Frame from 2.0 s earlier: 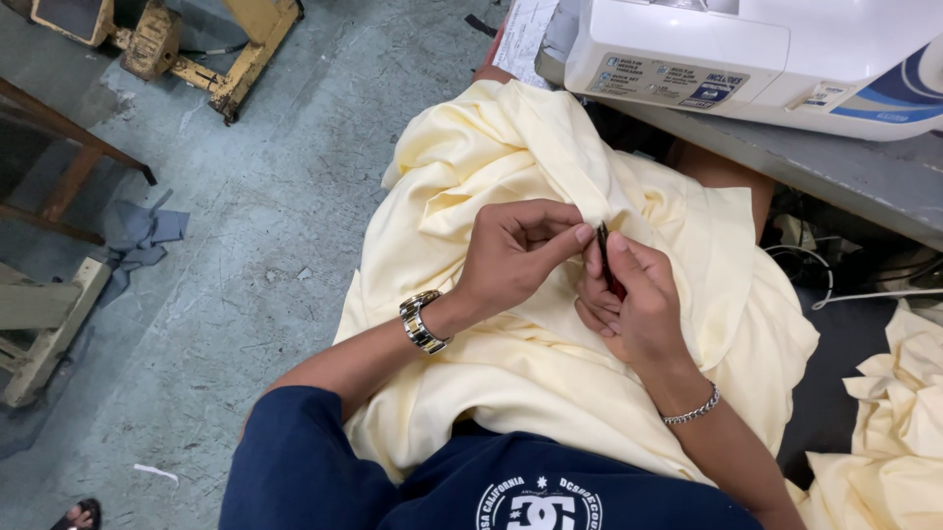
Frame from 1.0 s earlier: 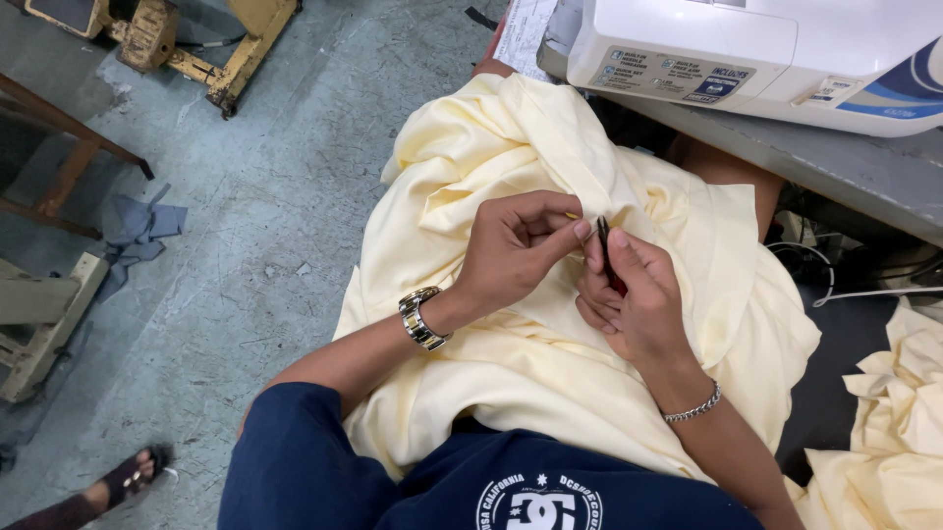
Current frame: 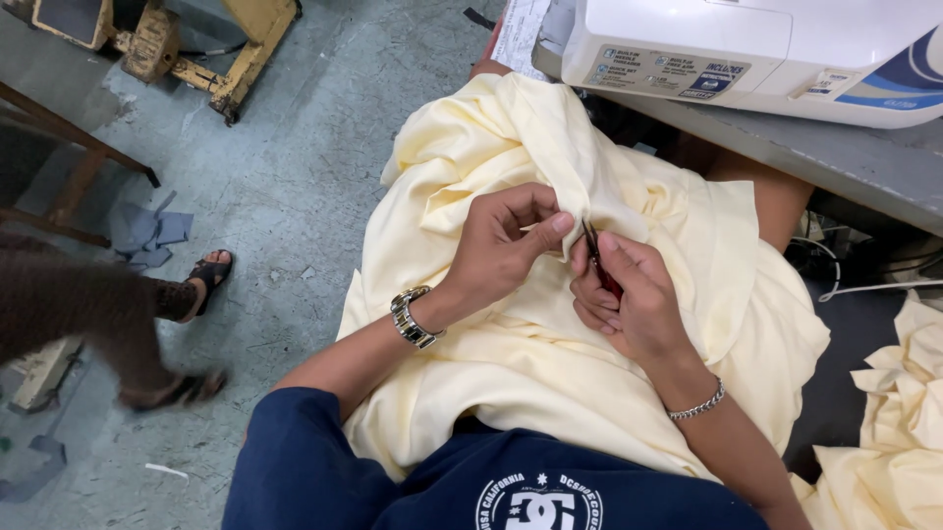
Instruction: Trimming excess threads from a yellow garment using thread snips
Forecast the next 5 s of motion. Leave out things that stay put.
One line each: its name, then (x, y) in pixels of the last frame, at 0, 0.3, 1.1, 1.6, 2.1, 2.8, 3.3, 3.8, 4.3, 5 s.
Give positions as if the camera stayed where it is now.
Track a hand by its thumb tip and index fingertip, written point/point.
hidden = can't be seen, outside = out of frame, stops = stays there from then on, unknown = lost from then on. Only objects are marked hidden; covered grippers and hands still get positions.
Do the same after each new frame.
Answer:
pale yellow garment: (560, 303) (559, 301) (583, 273) (585, 276) (587, 266) (568, 292) stops
red and black thread snips: (598, 256) (580, 271) (535, 311) (524, 326) (524, 285) (587, 256) (583, 252) (578, 249) (574, 243) (583, 243)
left hand: (572, 216)/(572, 216) (546, 214)/(547, 172) (531, 180)/(536, 140) (529, 172)/(531, 173) (514, 166)/(516, 136) (558, 221)/(563, 187) (556, 219)/(559, 196) (556, 224)/(563, 204) (565, 226)/(574, 219) (568, 218)/(568, 210)
right hand: (606, 235)/(573, 267) (582, 248)/(561, 275) (513, 315)/(527, 330) (509, 331)/(530, 336) (515, 297)/(536, 291) (602, 226)/(553, 259) (593, 225)/(548, 254) (588, 224)/(544, 254) (589, 230)/(549, 261) (596, 226)/(558, 257)

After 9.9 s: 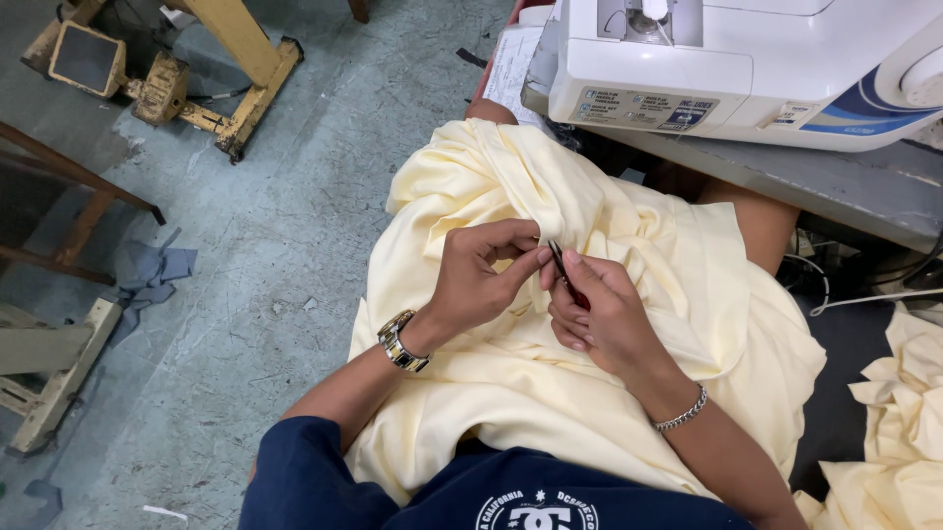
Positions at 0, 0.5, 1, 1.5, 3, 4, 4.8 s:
red and black thread snips: (566, 274) (566, 265) (571, 272) (569, 264) (568, 259) (594, 252) (587, 248)
right hand: (571, 251)/(541, 284) (574, 246)/(552, 284) (577, 241)/(555, 284) (577, 242)/(558, 283) (576, 241)/(558, 281) (568, 245)/(563, 245) (564, 247)/(555, 254)

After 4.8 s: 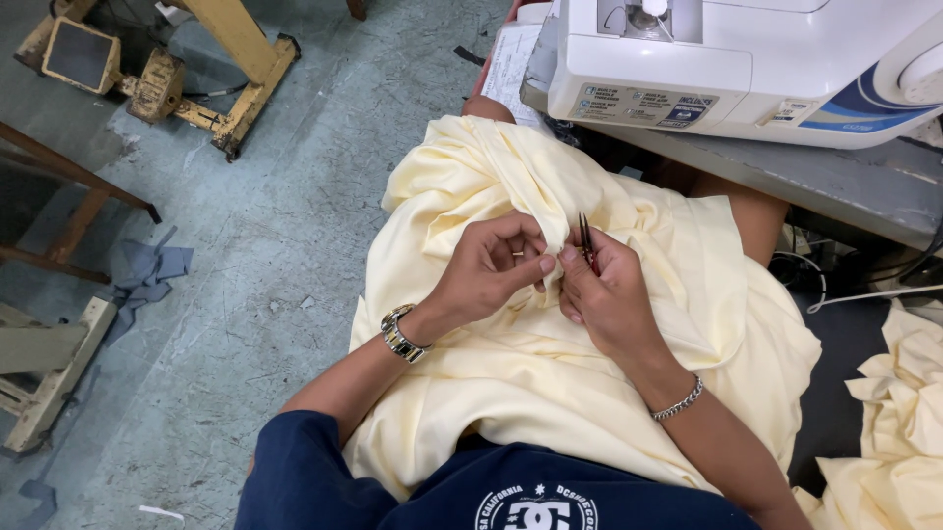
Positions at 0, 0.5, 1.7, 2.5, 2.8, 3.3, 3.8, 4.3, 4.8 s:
red and black thread snips: (586, 246) (543, 272) (562, 274) (565, 276) (566, 276) (572, 273) stops
left hand: (550, 263)/(542, 253) (523, 222)/(515, 229) (542, 245)/(540, 233) (546, 240)/(540, 238) (547, 246)/(543, 240) (541, 244)/(545, 227) (547, 245)/(551, 226) stops
right hand: (563, 245)/(554, 251) (525, 276)/(528, 279) (571, 249)/(531, 282) (569, 249)/(532, 279) (570, 249)/(536, 283) (586, 238)/(539, 277) (577, 242)/(542, 277) stops

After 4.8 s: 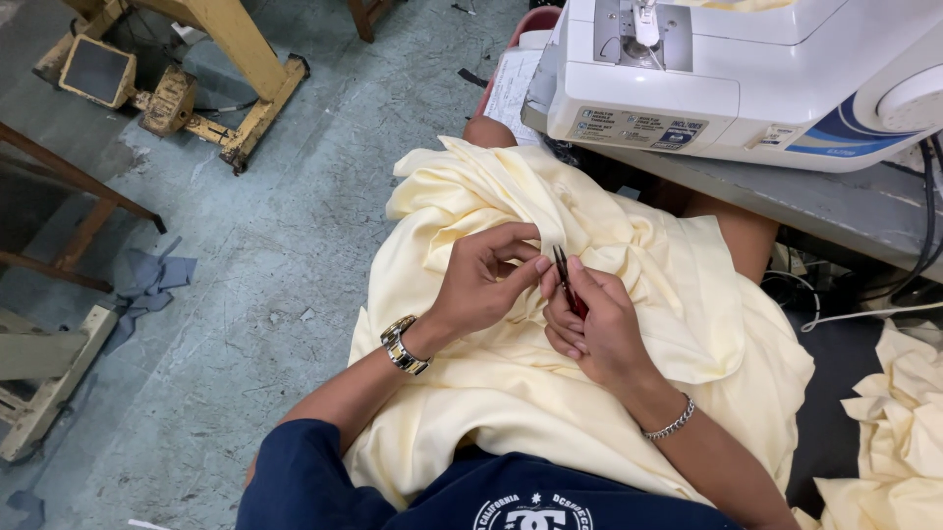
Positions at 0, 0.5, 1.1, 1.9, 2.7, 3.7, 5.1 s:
red and black thread snips: (567, 283) (567, 280) (568, 285) (572, 286) (572, 282) (573, 278) (530, 285)
left hand: (542, 261)/(550, 238) (544, 263)/(548, 237) (538, 263)/(545, 237) (543, 266)/(546, 245) (544, 266)/(549, 240) (548, 266)/(552, 236) (506, 243)/(500, 239)
right hand: (575, 256)/(543, 292) (573, 255)/(548, 292) (575, 256)/(544, 295) (579, 257)/(552, 296) (576, 252)/(555, 293) (580, 251)/(560, 290) (511, 297)/(521, 298)

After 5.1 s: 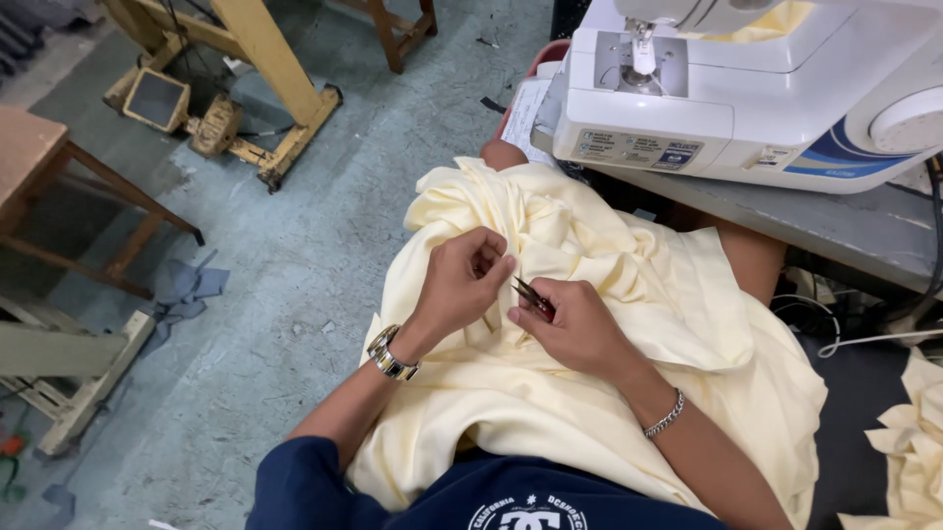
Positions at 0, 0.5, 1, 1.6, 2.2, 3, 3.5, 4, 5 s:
pale yellow garment: (560, 350) (606, 368) (608, 354) (595, 346) (576, 342) (582, 336) (580, 342) (583, 352) (568, 336)
red and black thread snips: (533, 300) (596, 290) (551, 290) (587, 251) (519, 227) hidden hidden hidden (551, 225)
left hand: (510, 260)/(505, 256) (577, 198)/(595, 154) (550, 210)/(551, 208) (486, 165)/(488, 178) (517, 187)/(512, 204) (518, 187)/(514, 200) (527, 199)/(525, 195) (529, 202)/(528, 202) (531, 208)/(525, 203)
right hand: (515, 312)/(525, 313) (562, 277)/(568, 277) (548, 305)/(557, 296) (554, 251)/(562, 260) (526, 216)/(517, 257) (538, 202)/(529, 236) (558, 204)/(537, 232) (540, 212)/(523, 225) (553, 204)/(531, 232)

